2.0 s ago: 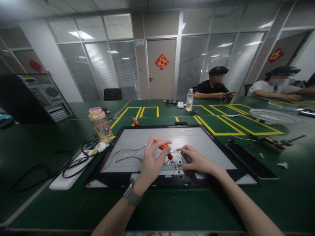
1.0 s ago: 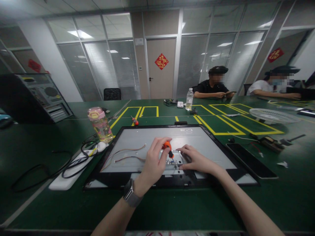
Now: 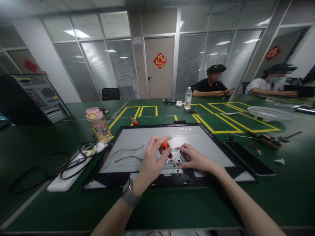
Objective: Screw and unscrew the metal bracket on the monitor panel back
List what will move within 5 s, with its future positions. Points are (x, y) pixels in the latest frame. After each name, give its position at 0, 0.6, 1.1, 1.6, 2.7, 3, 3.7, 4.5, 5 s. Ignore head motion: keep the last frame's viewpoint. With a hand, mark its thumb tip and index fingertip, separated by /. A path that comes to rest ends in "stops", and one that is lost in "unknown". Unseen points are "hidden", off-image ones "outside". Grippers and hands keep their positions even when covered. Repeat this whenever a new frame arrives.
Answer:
left hand: (167, 148)/(171, 138) (168, 148)/(170, 140) (167, 147)/(169, 142) (167, 147)/(169, 142) (166, 146)/(170, 140) (171, 148)/(168, 145) (163, 144)/(170, 140) (166, 146)/(169, 141) (163, 145)/(167, 138)

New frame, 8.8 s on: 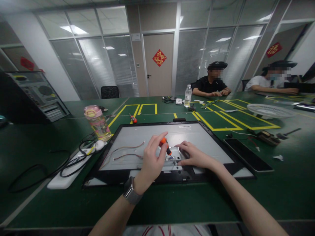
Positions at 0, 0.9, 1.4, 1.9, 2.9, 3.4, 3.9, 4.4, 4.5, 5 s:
left hand: (165, 144)/(169, 134) (160, 143)/(167, 134) (161, 142)/(166, 134) (158, 142)/(165, 133) (160, 143)/(167, 134) (162, 142)/(166, 131) stops

